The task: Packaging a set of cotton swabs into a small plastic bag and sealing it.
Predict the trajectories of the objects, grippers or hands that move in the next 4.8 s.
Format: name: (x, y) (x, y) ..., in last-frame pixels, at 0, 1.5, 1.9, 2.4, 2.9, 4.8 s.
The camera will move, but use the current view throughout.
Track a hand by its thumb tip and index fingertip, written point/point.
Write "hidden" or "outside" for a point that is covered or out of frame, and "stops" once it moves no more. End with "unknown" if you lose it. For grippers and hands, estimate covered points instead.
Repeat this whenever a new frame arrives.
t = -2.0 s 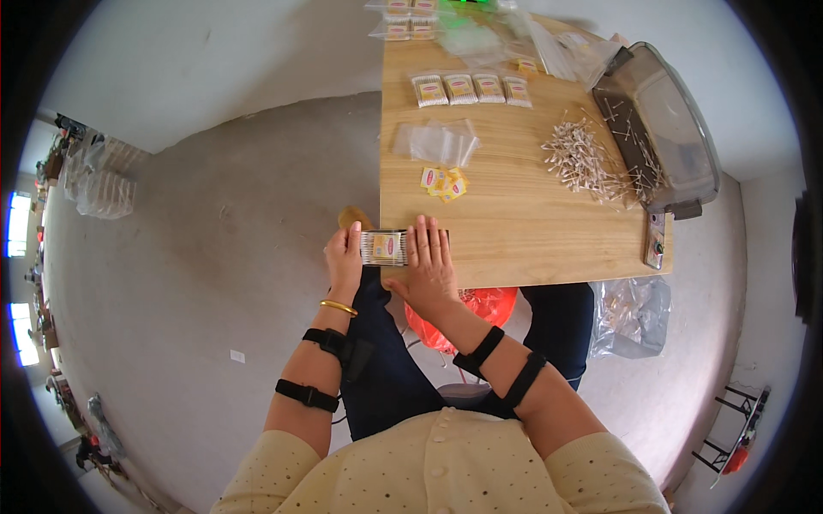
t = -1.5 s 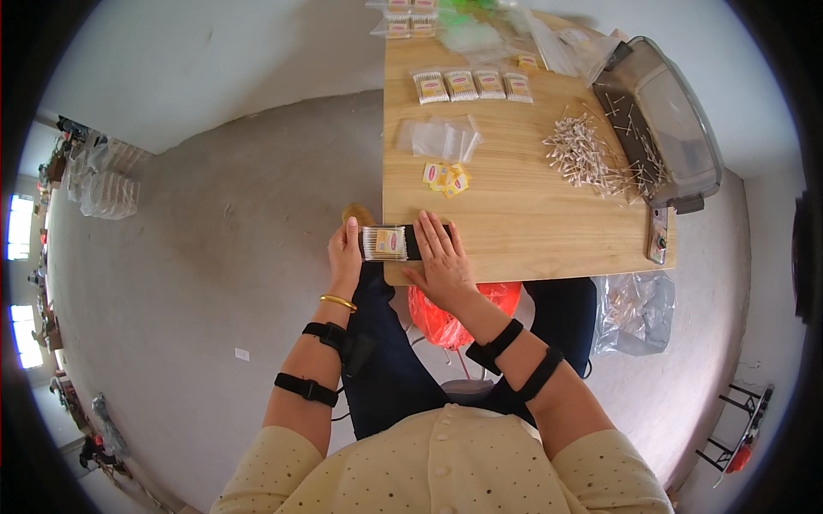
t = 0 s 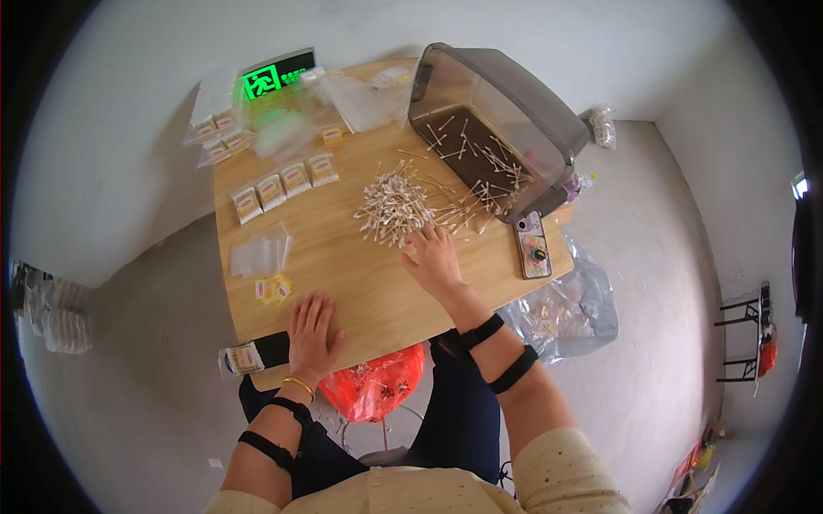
row of cotton swabs: (414, 239) (361, 286) (357, 288) (353, 294) stops
left hand: (339, 332)/(330, 300) (351, 333)/(334, 301) (351, 334)/(348, 303) (350, 335)/(341, 306) unknown
right hand: (404, 258)/(409, 238) (372, 297)/(366, 275) (375, 307)/(375, 288) (378, 296)/(380, 289) (371, 276)/(366, 263) (359, 287)/(359, 280)

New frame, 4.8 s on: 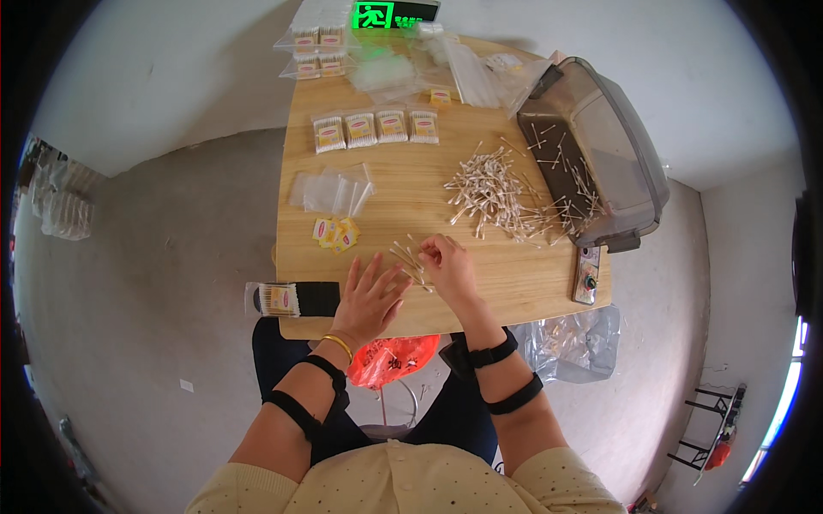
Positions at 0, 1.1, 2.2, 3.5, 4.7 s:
right hand: (421, 256)/(424, 250) (409, 264)/(412, 260) (420, 291)/(425, 286) (422, 246)/(425, 240) (481, 260)/(486, 261)

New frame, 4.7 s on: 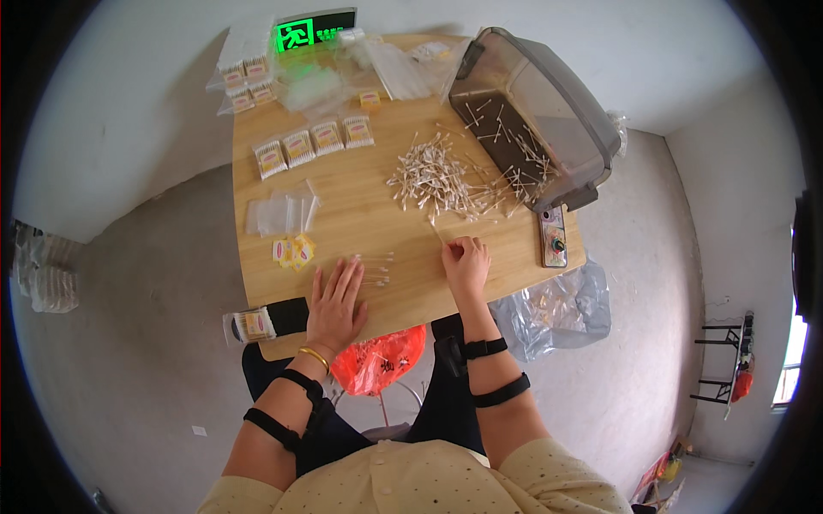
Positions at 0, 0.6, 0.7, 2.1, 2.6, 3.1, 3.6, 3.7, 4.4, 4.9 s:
single wooden cotton swab: (437, 233) (385, 245) (384, 245) hidden hidden hidden hidden hidden hidden hidden
left hand: (363, 305)/(360, 266) (376, 293)/(372, 251) (378, 284)/(374, 245) (379, 283)/(376, 247) (377, 282)/(369, 242) (380, 283)/(374, 245) (376, 284)/(370, 246) (374, 285)/(367, 246) (387, 284)/(370, 236) (351, 255)/(323, 221)
right hand: (443, 247)/(449, 246) (395, 246)/(398, 242) (393, 240)/(397, 234) (401, 206)/(406, 200) (397, 240)/(401, 238) (418, 208)/(423, 206) (392, 244)/(389, 241) (397, 245)/(393, 238) (414, 248)/(418, 225) (410, 254)/(407, 230)

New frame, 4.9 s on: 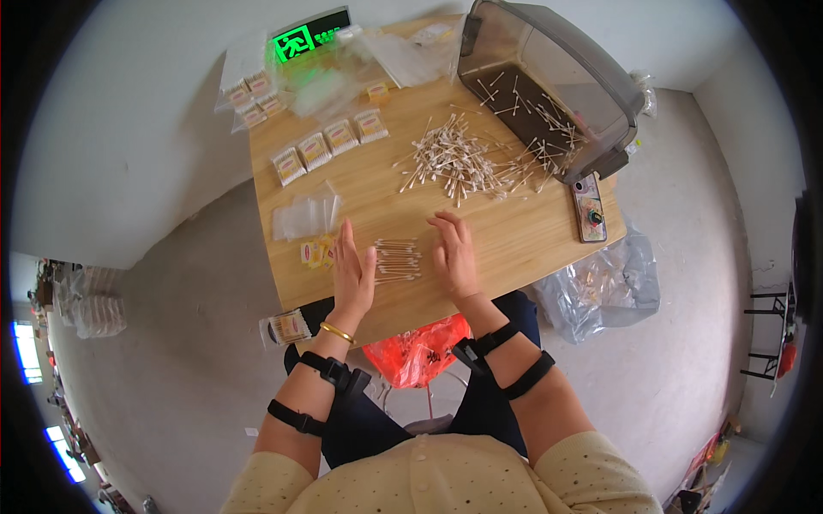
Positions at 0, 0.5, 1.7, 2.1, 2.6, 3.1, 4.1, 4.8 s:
left hand: (377, 250)/(347, 220) (385, 245)/(359, 210) (386, 291)/(362, 254) (408, 302)/(367, 268) unknown
right hand: (439, 243)/(432, 219) (397, 247)/(392, 220) (436, 275)/(433, 249) (408, 293)/(430, 248) (400, 295)/(425, 247) (414, 293)/(431, 248) (426, 292)/(426, 274) (428, 291)/(430, 272)

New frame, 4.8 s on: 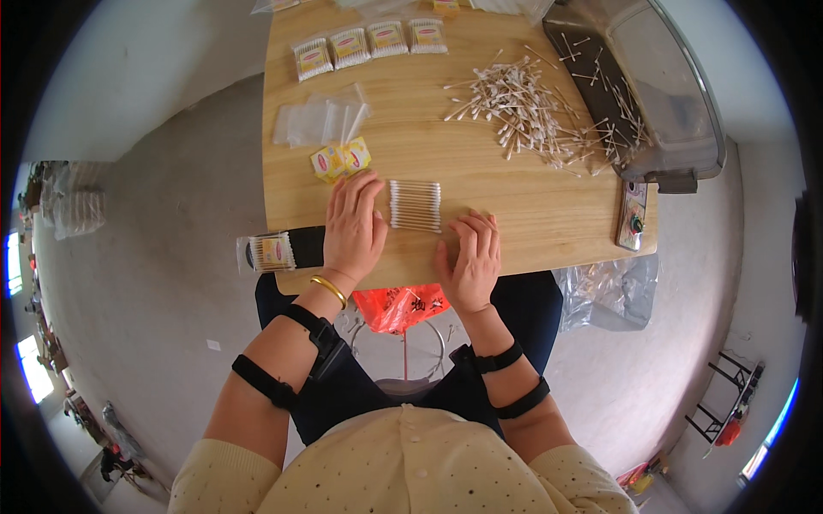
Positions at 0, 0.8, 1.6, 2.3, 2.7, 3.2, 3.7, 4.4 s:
single wooden cotton swab: hidden hidden hidden (419, 213) (409, 241) (393, 330) (410, 327) hidden
left hand: (376, 214)/(380, 182) (380, 214)/(386, 183) (395, 216)/(385, 184) (393, 216)/(385, 184) (402, 254)/(395, 244) (381, 337)/(377, 327) (369, 333)/(364, 329) (356, 260)/(357, 249)
right hand: (445, 244)/(454, 222) (430, 248)/(423, 225) (419, 221)/(418, 215) (421, 214)/(423, 209) (417, 249)/(423, 243) (401, 340)/(411, 334) (416, 344)/(425, 335) (425, 292)/(429, 285)

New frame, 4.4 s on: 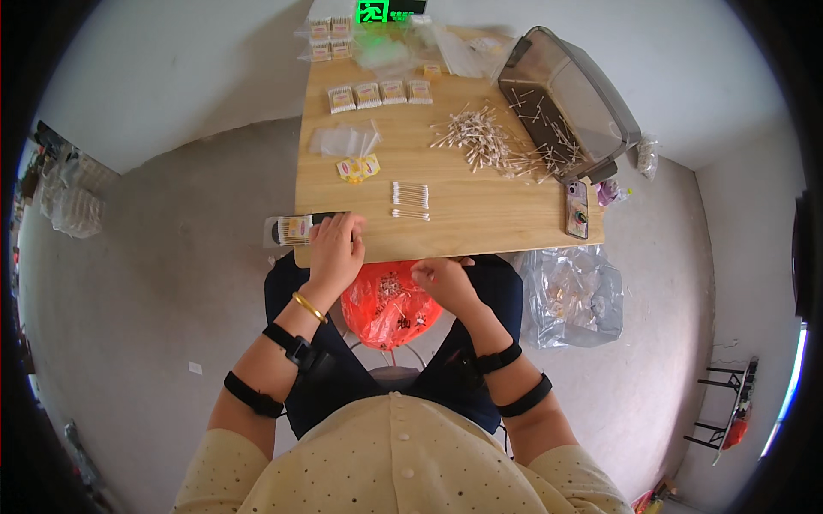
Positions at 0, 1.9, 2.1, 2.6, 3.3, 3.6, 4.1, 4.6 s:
single wooden cotton swab: hidden hidden hidden hidden (404, 181) (405, 183) (408, 161) (408, 161)
left hand: (361, 241)/(364, 230) (367, 219)/(370, 206) (366, 218)/(370, 206) (367, 217)/(370, 207) (369, 218)/(370, 207) (369, 219)/(370, 207) (370, 219)/(370, 207) (382, 216)/(375, 195)
right hand: (415, 274)/(417, 272) (416, 216)/(413, 207) (415, 217)/(412, 208) (415, 212)/(411, 204) (416, 204)/(412, 195) (416, 202)/(412, 194) (421, 201)/(414, 191) (417, 234)/(436, 193)

